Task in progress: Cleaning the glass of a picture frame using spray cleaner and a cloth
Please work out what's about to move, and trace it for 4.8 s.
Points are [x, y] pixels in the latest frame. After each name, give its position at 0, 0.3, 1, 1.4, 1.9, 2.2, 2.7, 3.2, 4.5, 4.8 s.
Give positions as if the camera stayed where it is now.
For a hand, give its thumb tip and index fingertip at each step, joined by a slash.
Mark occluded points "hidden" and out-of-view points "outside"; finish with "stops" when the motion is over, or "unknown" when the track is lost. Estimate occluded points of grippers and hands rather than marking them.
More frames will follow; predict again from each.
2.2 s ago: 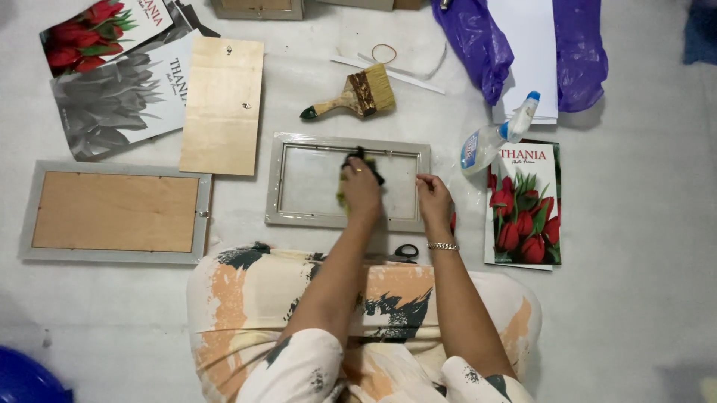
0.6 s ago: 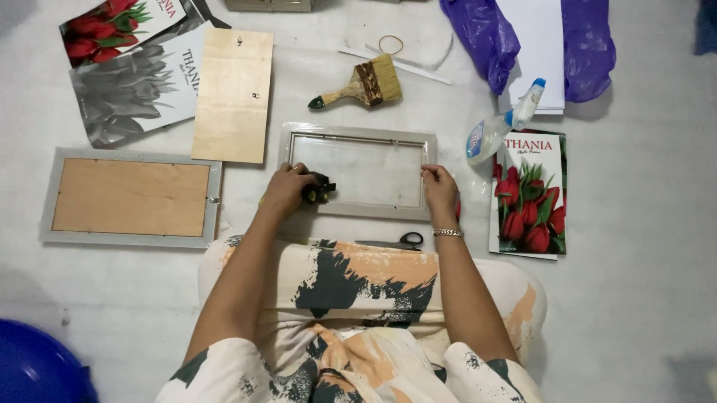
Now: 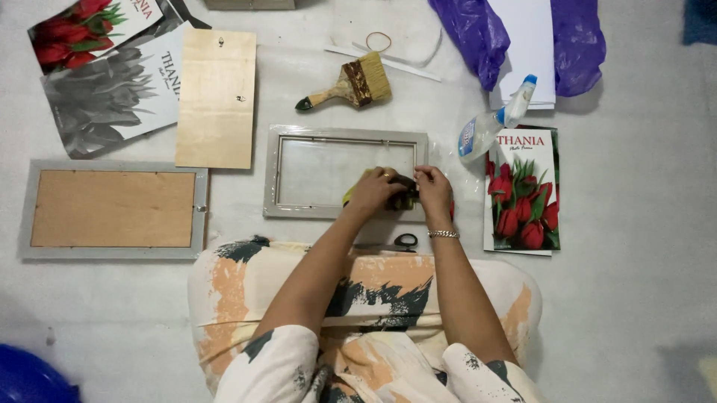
yellow and black cleaning cloth: [392, 194] [343, 166] [387, 188] [394, 165] [333, 159] [358, 185] [299, 159] [302, 161] [298, 201] [305, 169]
left hand: [391, 196]/[401, 188] [336, 176]/[346, 161] [392, 191]/[402, 182] [396, 163]/[406, 153] [326, 167]/[339, 152] [360, 199]/[370, 178] [297, 164]/[295, 153] [295, 154]/[290, 146] [295, 199]/[293, 184] [303, 170]/[300, 152]
right hand: [420, 174]/[416, 168] [418, 175]/[414, 168] [419, 174]/[414, 168] [419, 178]/[416, 173] [417, 180]/[413, 173] [415, 180]/[410, 175] stops

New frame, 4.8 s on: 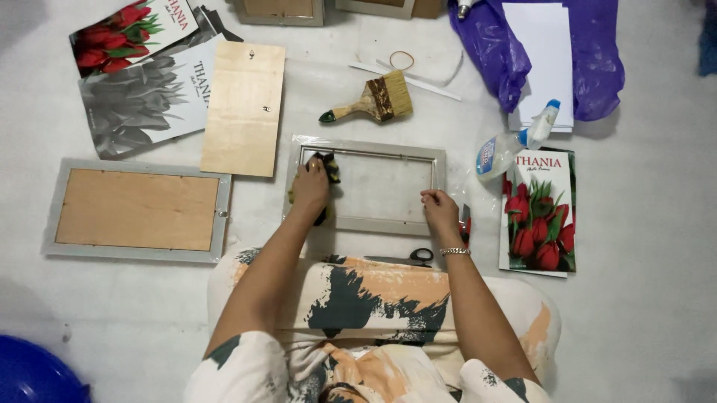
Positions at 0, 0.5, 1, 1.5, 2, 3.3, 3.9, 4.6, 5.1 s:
yellow and black cleaning cloth: [322, 179] [327, 202] [345, 166] [363, 172] [379, 208] [398, 212] [405, 197] [406, 187] [404, 178]
left hand: [319, 180]/[317, 163] [326, 204]/[339, 196] [350, 163]/[355, 158] [367, 169]/[376, 166] [384, 207]/[395, 205] [405, 218]/[415, 213] [414, 212]/[420, 192] [414, 185]/[425, 178] [404, 182]/[414, 168]
right hand: [427, 199]/[422, 194] [431, 198]/[420, 191] [429, 200]/[419, 194] [427, 203]/[419, 196] [425, 201]/[418, 193] [434, 196]/[425, 187] [443, 194]/[436, 184] stops

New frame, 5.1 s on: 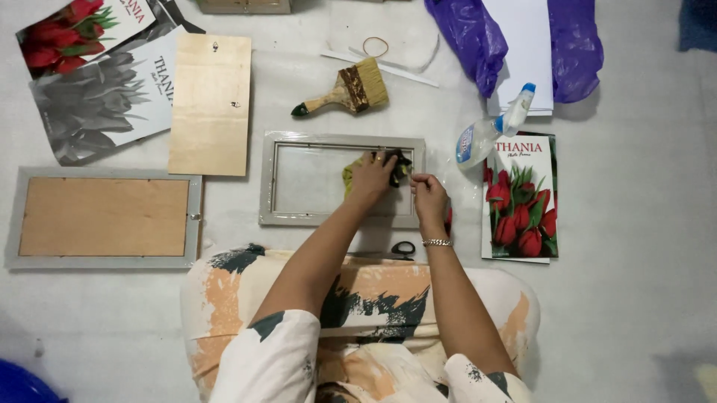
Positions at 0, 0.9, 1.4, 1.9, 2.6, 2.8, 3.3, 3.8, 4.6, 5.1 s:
yellow and black cleaning cloth: [384, 170] [363, 172] [336, 168] [338, 166] [298, 181] [292, 162] [285, 200] [291, 215] [372, 185] [370, 199]
left hand: [385, 174]/[395, 159] [366, 172]/[377, 160] [341, 175]/[345, 154] [345, 171]/[347, 150] [302, 186]/[291, 171] [295, 162]/[283, 150] [294, 211]/[276, 191] [294, 212]/[288, 204] [369, 199]/[379, 185] [367, 198]/[379, 197]

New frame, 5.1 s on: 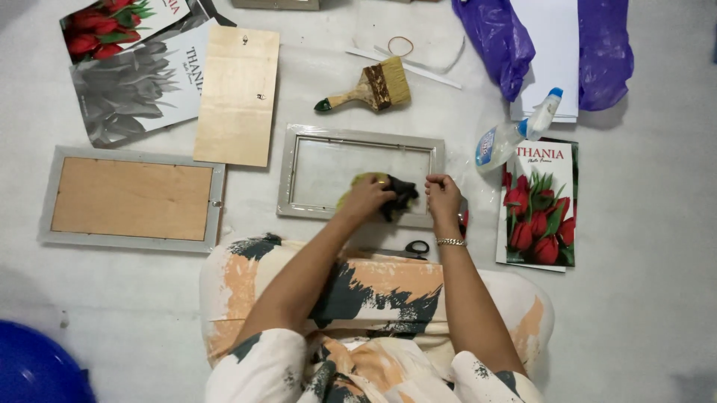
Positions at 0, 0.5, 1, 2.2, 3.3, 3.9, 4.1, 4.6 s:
yellow and black cleaning cloth: [388, 196] [335, 184] [410, 188] [401, 186] [394, 170] [310, 160] [309, 193] [330, 186]
left hand: [384, 194]/[396, 195] [320, 190]/[335, 185] [420, 196]/[427, 185] [364, 192]/[364, 171] [288, 194]/[284, 177] stops
right hand: [433, 185]/[428, 178] [435, 187]/[429, 179] [440, 188]/[434, 180] [430, 185]/[434, 171] [389, 192]/[387, 169] [309, 184]/[304, 167] [318, 212]/[309, 200] [330, 202]/[320, 188]

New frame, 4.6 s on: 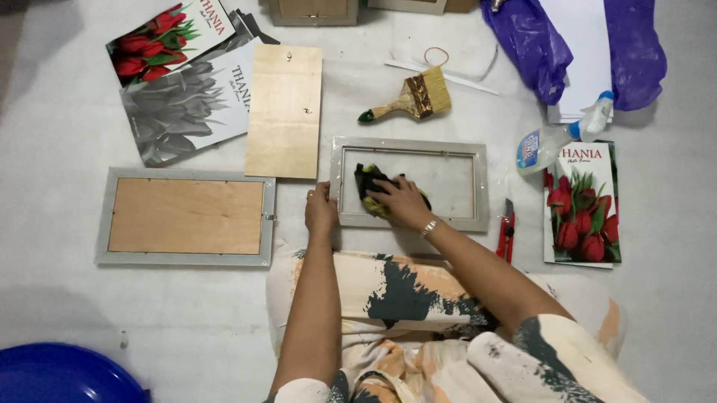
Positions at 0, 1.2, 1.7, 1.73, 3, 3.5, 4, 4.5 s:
yellow and black cleaning cloth: [379, 190] [447, 179] [374, 184] [382, 184] [444, 195] [362, 185] [449, 177] [357, 171]
right hand: [380, 206]/[369, 193] [436, 194]/[446, 171] [382, 203]/[368, 186] [392, 202]/[378, 186] [448, 209]/[442, 199] [354, 197]/[350, 191] [450, 192]/[442, 182] [349, 185]/[344, 175]

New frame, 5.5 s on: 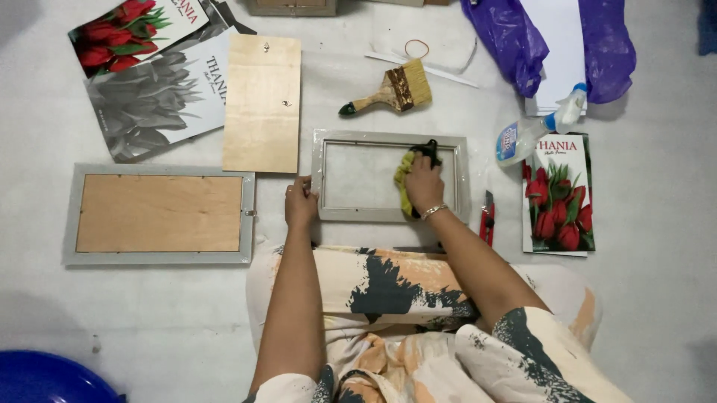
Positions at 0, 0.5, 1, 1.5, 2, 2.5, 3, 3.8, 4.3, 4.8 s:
yellow and black cleaning cloth: [414, 172] [422, 172] [384, 173] [349, 167] [380, 170] [359, 185] [379, 184] [337, 186] [427, 184] [417, 162]
right hand: [413, 176]/[419, 156] [416, 174]/[428, 156] [374, 172]/[389, 158] [352, 182]/[343, 168] [387, 188]/[377, 173] [370, 201]/[362, 191] [386, 195]/[379, 190] [342, 201]/[339, 195] [444, 198]/[433, 191] [424, 177]/[417, 163]

